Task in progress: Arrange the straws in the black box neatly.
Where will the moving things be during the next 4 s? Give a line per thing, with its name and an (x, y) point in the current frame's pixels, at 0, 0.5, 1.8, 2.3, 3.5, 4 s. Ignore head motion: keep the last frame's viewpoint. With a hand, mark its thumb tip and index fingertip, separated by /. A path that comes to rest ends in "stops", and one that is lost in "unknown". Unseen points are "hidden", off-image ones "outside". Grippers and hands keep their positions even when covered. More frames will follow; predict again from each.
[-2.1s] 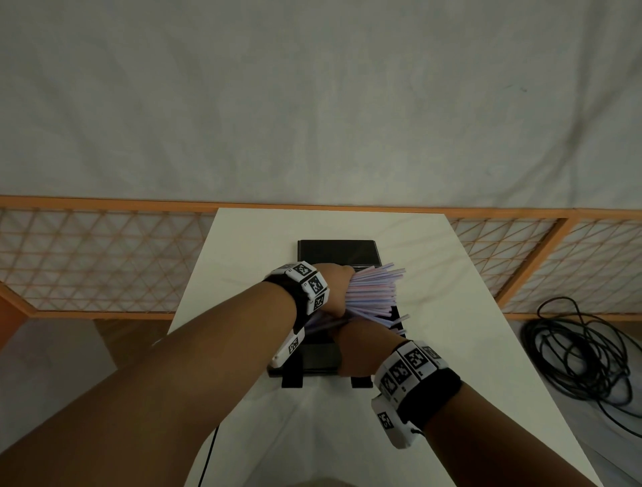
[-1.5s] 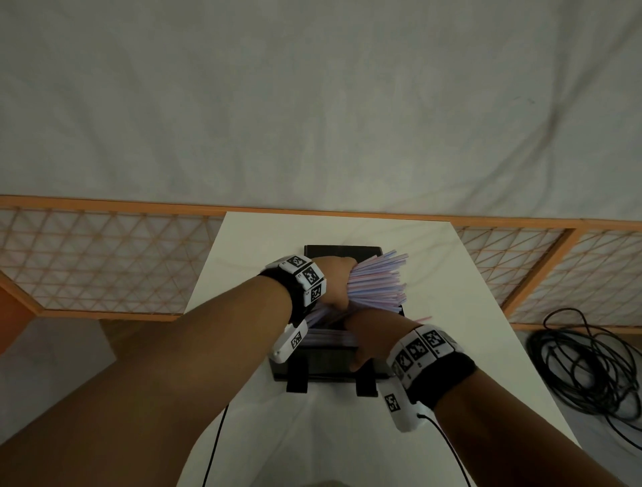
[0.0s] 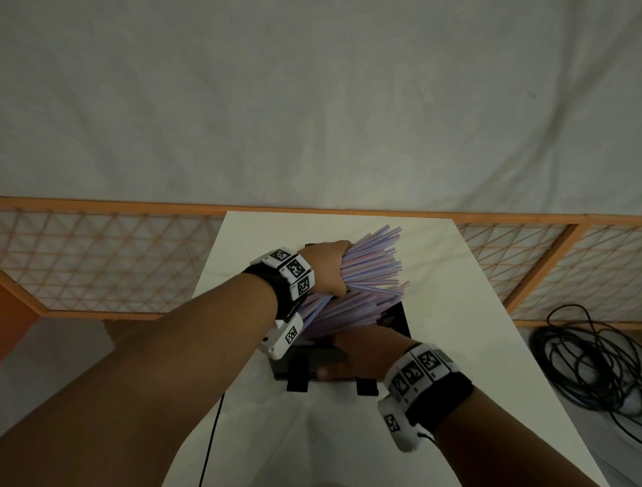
left hand: (344, 292)/(349, 261) (344, 291)/(350, 260) (342, 288)/(346, 259) (339, 290)/(345, 256) (346, 299)/(350, 273) (339, 301)/(343, 274)
right hand: (317, 371)/(316, 335) (346, 325)/(352, 333) (362, 320)/(380, 289) (380, 312)/(382, 320) (343, 379)/(347, 355) (347, 376)/(340, 334)

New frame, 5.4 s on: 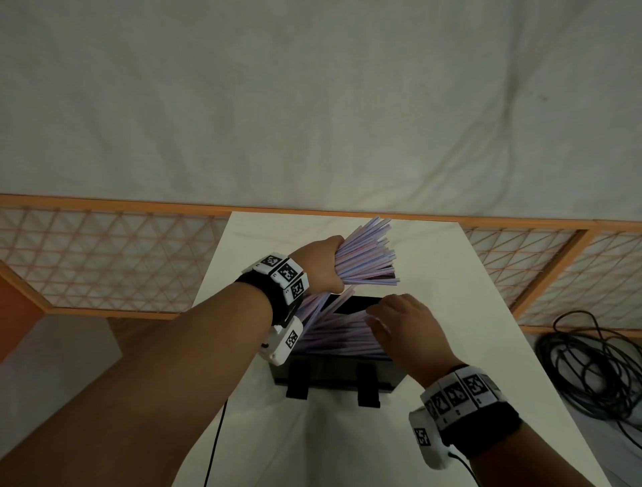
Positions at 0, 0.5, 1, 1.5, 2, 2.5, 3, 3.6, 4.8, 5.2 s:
bundle of pink and purple straws: (342, 268) (336, 265) (337, 269) (334, 264) (341, 268) (340, 257) (344, 227) (336, 229) (359, 321) (360, 323)
left hand: (342, 286)/(343, 259) (337, 285)/(338, 256) (338, 287)/(340, 257) (336, 284)/(338, 253) (341, 289)/(343, 257) (343, 278)/(344, 247) (349, 252)/(352, 215) (343, 255)/(344, 213) (353, 347)/(353, 299) (355, 352)/(363, 294)
right hand: (372, 322)/(369, 314) (352, 327)/(355, 322) (354, 336)/(356, 321) (387, 316)/(414, 294) (369, 339)/(374, 338) (360, 336)/(358, 318) (357, 314)/(353, 308) (346, 322)/(339, 300) (419, 284)/(407, 276) (394, 301)/(395, 289)

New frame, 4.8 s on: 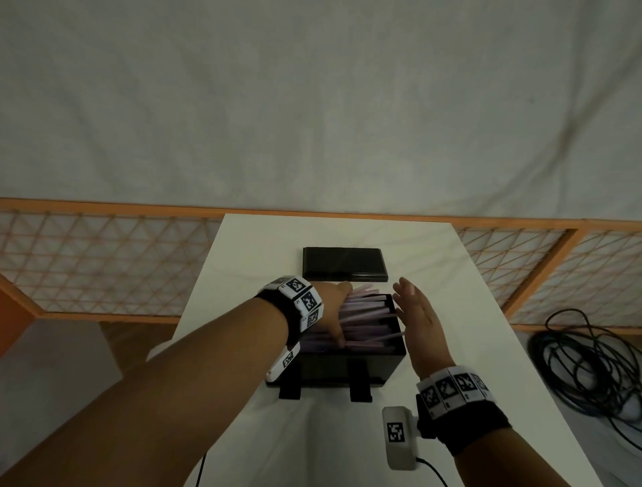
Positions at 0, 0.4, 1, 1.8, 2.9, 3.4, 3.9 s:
bundle of pink and purple straws: (351, 321) (352, 323) (343, 325) (339, 315) (337, 306) (337, 303) (338, 297)
left hand: (345, 347)/(345, 300) (347, 352)/(355, 294) (342, 345)/(351, 293) (296, 329)/(298, 313) (295, 315)/(301, 302) stops
right hand: (409, 284)/(399, 276) (385, 301)/(386, 289) (371, 330)/(364, 319) (327, 379)/(331, 367) (310, 375)/(319, 342) (313, 368)/(317, 331) (307, 378)/(313, 326)

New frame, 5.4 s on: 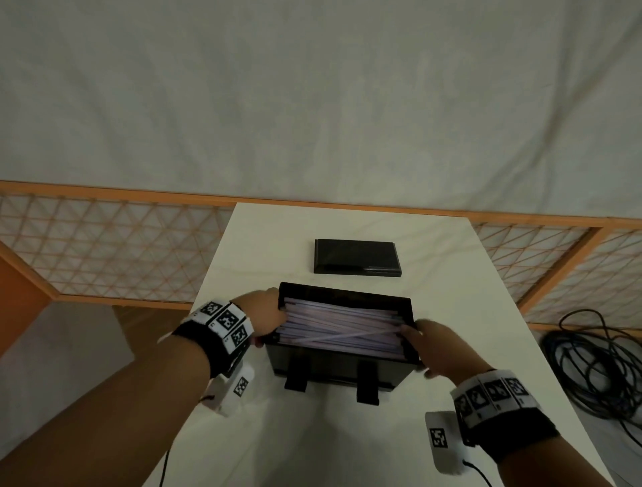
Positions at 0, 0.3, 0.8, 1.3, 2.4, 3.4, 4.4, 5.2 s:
black open box: (342, 339) (353, 324) (364, 321) (367, 340) (367, 340) (367, 340) (377, 316) (398, 325)
bundle of pink and purple straws: (341, 327) (352, 321) (361, 321) (367, 321) (375, 300) (360, 328) (376, 308) (397, 317)
left hand: (285, 308)/(277, 307) (291, 316)/(286, 294) (300, 310)/(299, 298) (333, 331)/(329, 321) (331, 323)/(339, 298) (333, 322)/(343, 317) (316, 304)/(318, 289) (323, 328)/(323, 309)
right hand: (402, 328)/(410, 334) (422, 319)/(419, 327) (433, 316)/(430, 324) (370, 363)/(364, 348) (358, 382)/(356, 357) (396, 323)/(382, 312) (453, 306)/(442, 315) (454, 297)/(455, 289)

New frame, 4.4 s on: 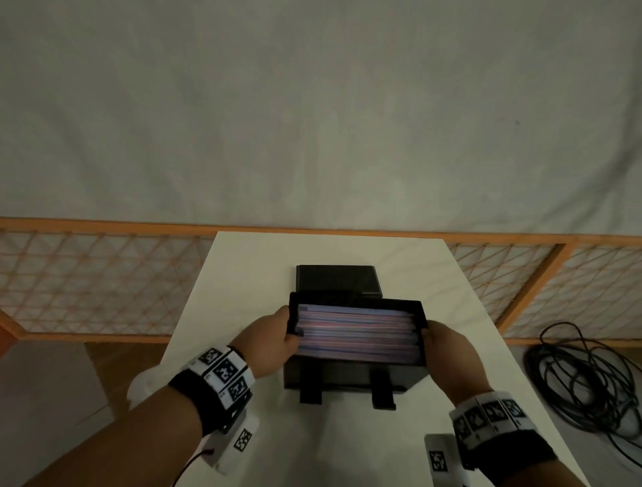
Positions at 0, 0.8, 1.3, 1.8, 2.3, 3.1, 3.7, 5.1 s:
black open box: (355, 342) (376, 350) (339, 336) (339, 336) (339, 336) (380, 353) (361, 374) (356, 372)
bundle of pink and purple straws: (356, 333) (377, 342) (365, 345) (365, 345) (365, 345) (365, 345) (365, 345) (366, 332)
few loose pink and blue straws: (249, 335) (249, 335) (249, 335) hidden hidden (372, 350) (372, 350) hidden
left hand: (295, 333)/(297, 318) (302, 358)/(303, 338) outside unknown
right hand: (429, 328)/(420, 337) (429, 319)/(430, 311) (258, 328)/(265, 328) unknown

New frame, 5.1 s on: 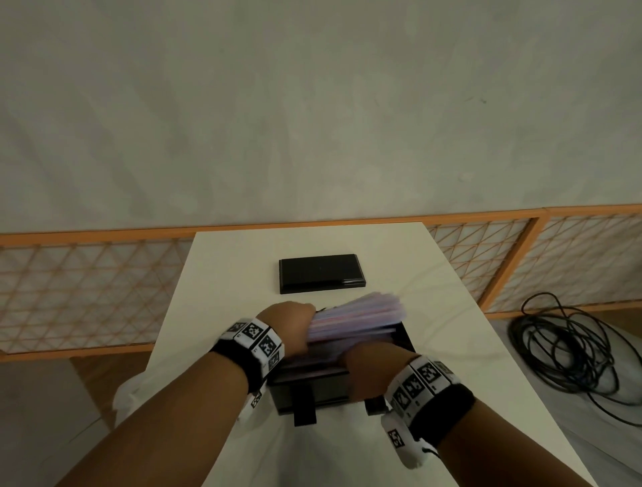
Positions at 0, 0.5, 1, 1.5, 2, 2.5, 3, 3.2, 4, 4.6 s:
black open box: (341, 360) (341, 360) (341, 360) (341, 360) (341, 360) (341, 360) (341, 360) (341, 360) (341, 360) (338, 324)
bundle of pink and purple straws: (346, 318) (342, 302) (341, 301) (347, 323) (343, 343) (338, 347) (333, 345) (332, 347) (336, 345) (337, 322)
left hand: (306, 337)/(310, 321) (305, 334)/(306, 316) (304, 334)/(306, 314) (305, 343)/(307, 322) (331, 369)/(319, 331) (299, 366)/(300, 356) (297, 342)/(300, 321) (289, 360)/(286, 358) (305, 360)/(300, 347) (275, 323)/(271, 316)
right hand: (352, 394)/(349, 378) (337, 403)/(330, 360) (329, 396)/(327, 354) (403, 323)/(402, 322) (384, 341)/(378, 343) (365, 358)/(356, 330) (373, 341)/(353, 328) (363, 351)/(364, 345) (375, 338)/(366, 333) (411, 327)/(411, 326)

